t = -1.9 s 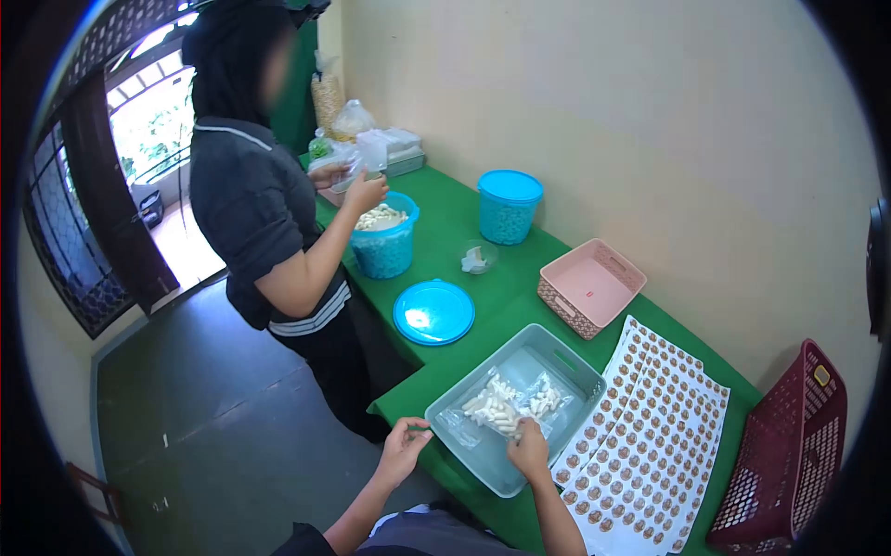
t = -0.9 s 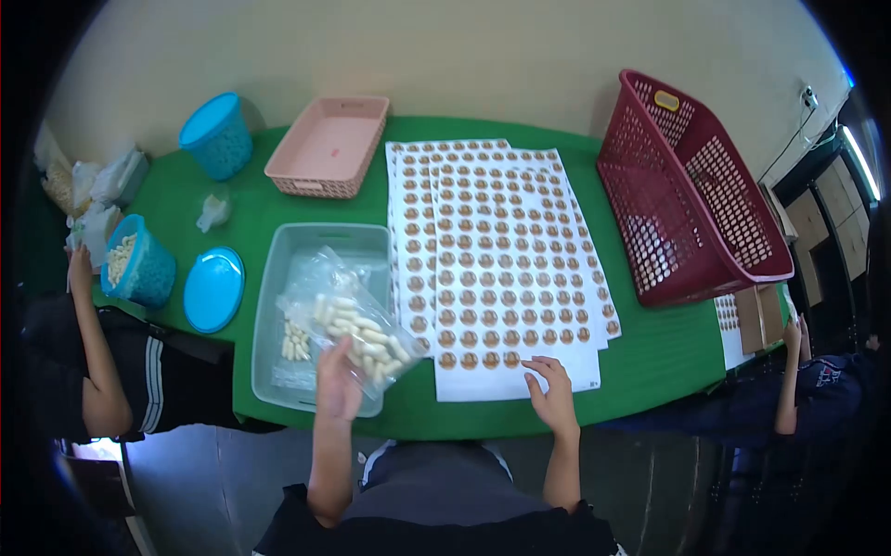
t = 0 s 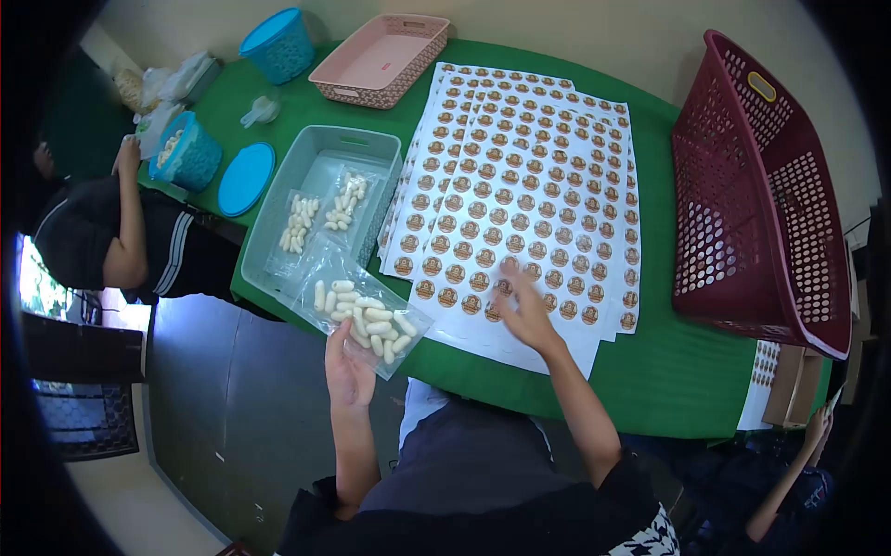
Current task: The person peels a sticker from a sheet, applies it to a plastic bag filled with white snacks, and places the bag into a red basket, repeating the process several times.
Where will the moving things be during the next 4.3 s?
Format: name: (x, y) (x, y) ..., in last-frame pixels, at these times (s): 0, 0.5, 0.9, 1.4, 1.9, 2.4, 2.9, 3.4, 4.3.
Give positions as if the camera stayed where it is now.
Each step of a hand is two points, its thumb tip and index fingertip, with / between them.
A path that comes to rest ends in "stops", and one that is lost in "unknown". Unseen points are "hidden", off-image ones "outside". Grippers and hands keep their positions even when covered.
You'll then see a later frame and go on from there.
clear plastic bag of white snacks: (358, 311) (327, 352) (334, 353) (352, 352) (360, 312) (385, 295) (402, 270) (398, 266) (422, 272)
round brown logo sticker: (493, 313) (493, 313) (493, 313) (493, 313) (493, 313) (493, 313) (493, 313) (493, 313) (525, 271)
left hand: (342, 322)/(354, 300) (315, 367)/(326, 342) (322, 365)/(331, 342) (342, 366)/(348, 343) (346, 326)/(352, 300) (372, 304)/(381, 279) (390, 280)/(397, 255) (387, 274)/(391, 250) (408, 278)/(416, 256)
right hand: (498, 296)/(503, 274) (539, 263)/(545, 250) (508, 341)/(507, 328) (509, 349)/(505, 325) (509, 353)/(503, 328) (505, 346)/(503, 325) (491, 354)/(490, 327) (483, 330)/(510, 309) (531, 281)/(534, 276)

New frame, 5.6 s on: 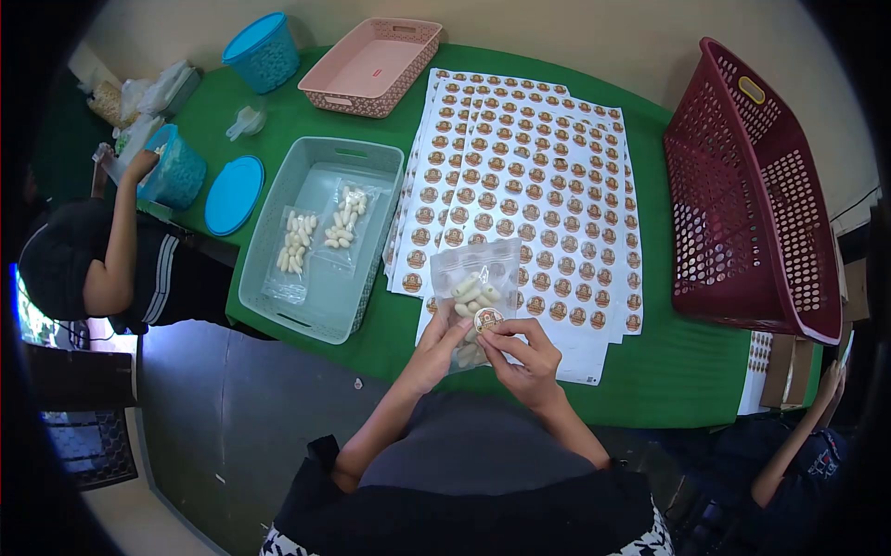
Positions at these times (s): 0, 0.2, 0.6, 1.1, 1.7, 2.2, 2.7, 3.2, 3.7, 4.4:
clear plastic bag of white snacks: (475, 302) (479, 303) (480, 303) (475, 313) (488, 319) (485, 317) (495, 331) (502, 330) (505, 338) (492, 340)
round brown logo sticker: (487, 320) (486, 319) (485, 319) (477, 322) (484, 323) (484, 325) (491, 342) (491, 336) (497, 342) (491, 345)
left hand: (467, 319)/(470, 295) (469, 320)/(471, 297) (471, 321)/(472, 295) (463, 316)/(463, 291) (491, 333)/(485, 305) (491, 336)/(487, 306) (490, 348)/(487, 316) (498, 346)/(487, 307) (496, 347)/(494, 315) (492, 338)/(492, 324)
right hand: (485, 340)/(487, 332) (484, 340)/(485, 332) (479, 347)/(482, 334) (478, 352)/(479, 313) (495, 323)/(489, 328) (515, 329)/(505, 321) (493, 352)/(495, 322) (500, 339)/(500, 323) (505, 339)/(507, 312) (495, 343)/(502, 315)

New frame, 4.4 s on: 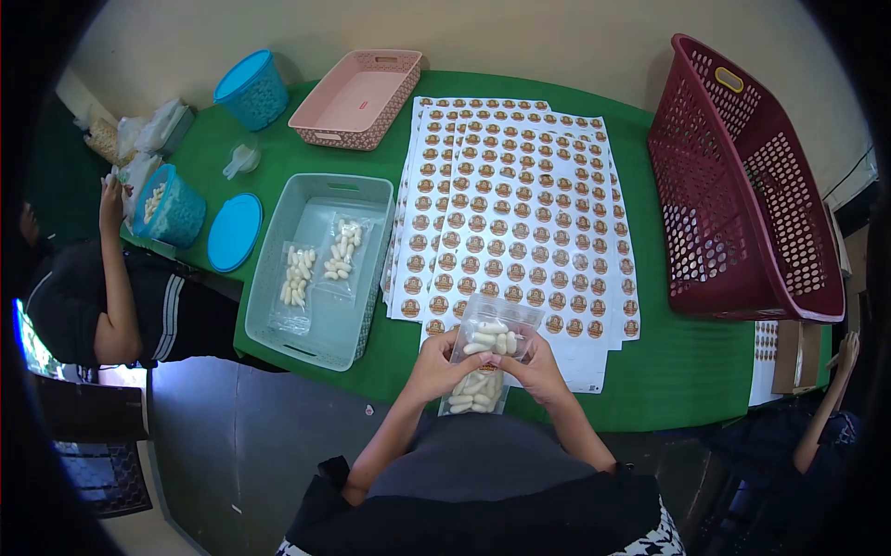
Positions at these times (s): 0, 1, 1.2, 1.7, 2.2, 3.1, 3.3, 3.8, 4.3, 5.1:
clear plastic bag of white snacks: (487, 357) (496, 347) (494, 351) (498, 343) (501, 338) (488, 366) (488, 364) (488, 367) (488, 355) (503, 345)
round brown logo sticker: (489, 363) (500, 352) (499, 354) (495, 350) (504, 346) hidden hidden (489, 377) (487, 363) hidden
left hand: (487, 356)/(487, 342) (497, 354)/(495, 337) (494, 354)/(493, 337) (495, 355)/(487, 328) (493, 356)/(487, 334) (488, 331)/(489, 321) (487, 333)/(489, 330) (494, 339)/(497, 337) (485, 322)/(489, 318) (486, 316)/(489, 310)
right hand: (491, 360)/(496, 333) (511, 343)/(502, 327) (504, 352)/(499, 333) (500, 350)/(495, 338) (502, 350)/(499, 337) (483, 369)/(479, 359) (483, 368)/(481, 348) (506, 341)/(499, 334) (510, 341)/(507, 331) (521, 356)/(518, 350)

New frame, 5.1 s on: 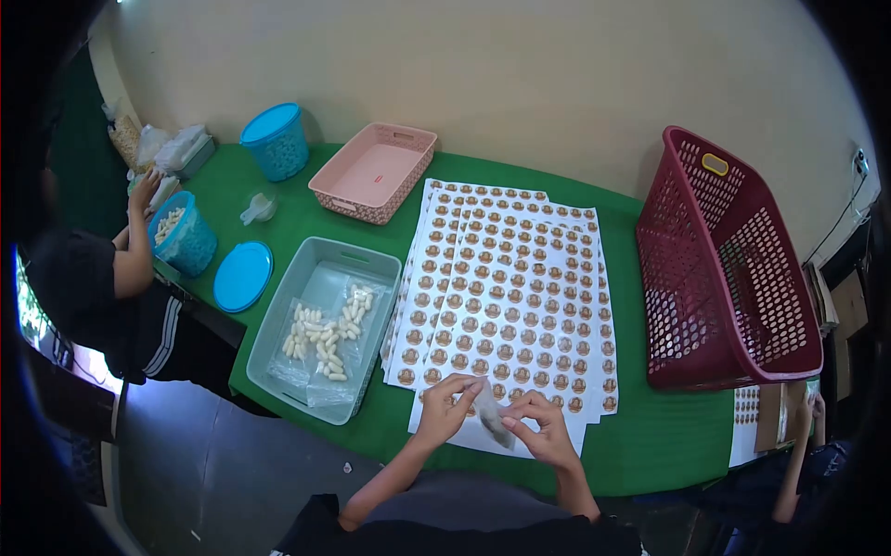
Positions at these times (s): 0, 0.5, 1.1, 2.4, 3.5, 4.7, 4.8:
clear plastic bag of white snacks: (491, 413) (484, 392) (491, 419) (491, 412) (492, 417) (618, 403) (734, 384)
left hand: (477, 388)/(481, 383) (490, 405)/(489, 377) (489, 414)/(490, 415) (478, 409)/(467, 407) (483, 409)/(484, 409) (462, 400)/(463, 387) (441, 386)/(442, 379)
right hand: (506, 423)/(504, 418) (505, 416)/(489, 405) (504, 417)/(506, 398) (513, 408)/(504, 402) (504, 403)/(501, 400) (611, 410)/(620, 385) (725, 411)/(741, 385)

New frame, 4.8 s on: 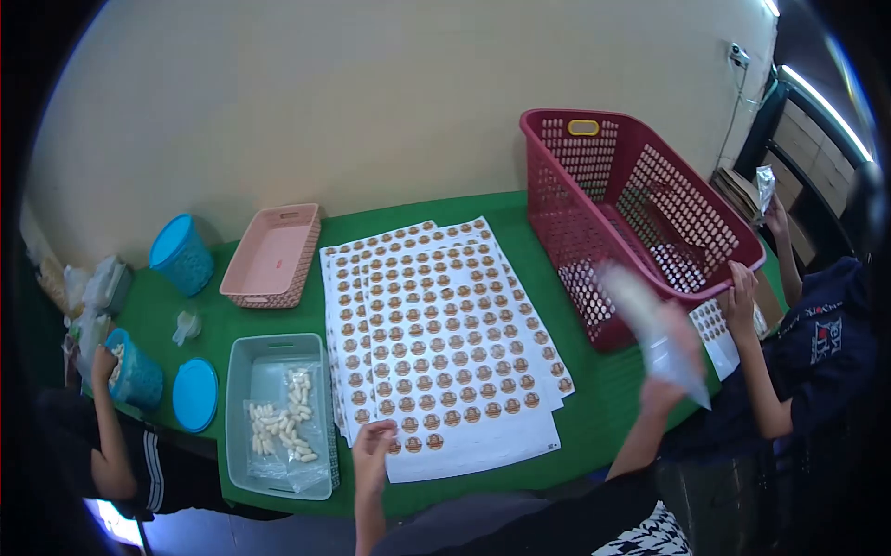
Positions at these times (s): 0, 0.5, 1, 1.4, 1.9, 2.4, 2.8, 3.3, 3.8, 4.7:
clear plastic bag of white snacks: (649, 327) (734, 225) hidden hidden hidden hidden hidden hidden hidden hidden
clear plastic bag of white snacks: (294, 442) (294, 442) (294, 442) (294, 442) (260, 426) (442, 452) (434, 429) (299, 429) (295, 429) (350, 430)
round brown logo sticker: (434, 442) (434, 442) (434, 442) (434, 442) (434, 442) (434, 442) (434, 442) (434, 442) (434, 442) (433, 401)
left hand: (390, 432)/(389, 426) (319, 432)/(321, 427) (285, 434)/(285, 430) (282, 442)/(264, 448) (266, 443)/(240, 435) (408, 443)/(414, 426) (431, 475)/(421, 448) (310, 440)/(302, 423) (298, 442)/(296, 427) (364, 449)/(350, 434)
right hand: (651, 354)/(657, 325) (738, 232)/(756, 227) (690, 293)/(700, 275) (452, 448)/(449, 442) (452, 444)/(446, 437) (445, 446)/(438, 428) (438, 448)/(433, 434) (453, 451)/(451, 436) (461, 466)/(446, 446) (439, 417)/(437, 401)

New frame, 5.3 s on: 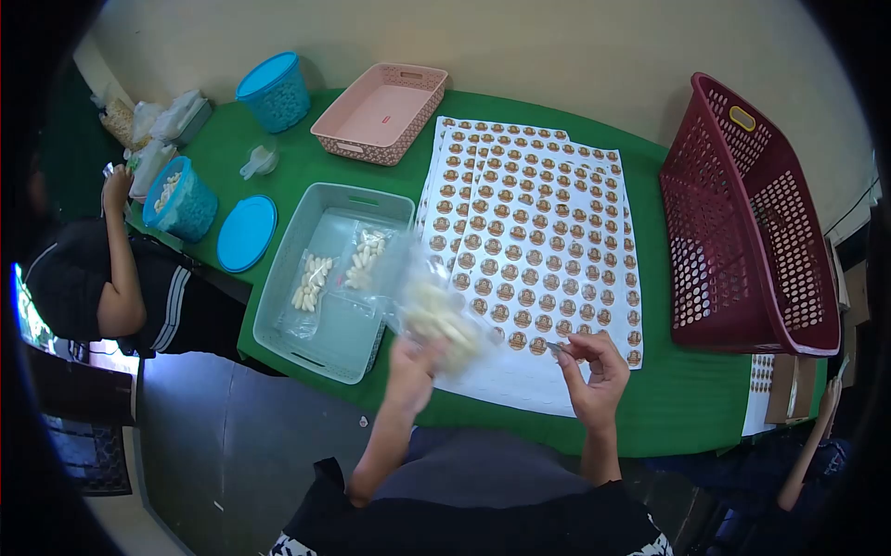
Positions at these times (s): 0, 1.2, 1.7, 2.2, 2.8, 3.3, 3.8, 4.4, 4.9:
clear plastic bag of white snacks: (434, 313) (495, 355) (500, 359) (498, 362) (517, 369) (518, 368) (518, 369) (522, 375) (511, 371)
round brown logo sticker: (555, 347) (511, 362) (506, 367) (503, 363) (516, 373) (518, 370) (518, 375) (517, 382) (507, 371)
left hand: (435, 333)/(432, 311) (493, 362)/(500, 356) (482, 354)/(498, 356) (494, 369)/(502, 356) (516, 376)/(518, 363) (516, 375)/(516, 365) (526, 387)/(517, 350) (523, 396)/(521, 361) (504, 364)/(506, 357)
right hand: (562, 356)/(572, 342) (521, 382)/(519, 372) (514, 387)/(512, 378) (513, 390)/(510, 377) (522, 374)/(517, 359) (524, 369)/(519, 354) (522, 368)/(521, 352) (525, 379)/(524, 357) (516, 377)/(517, 354)

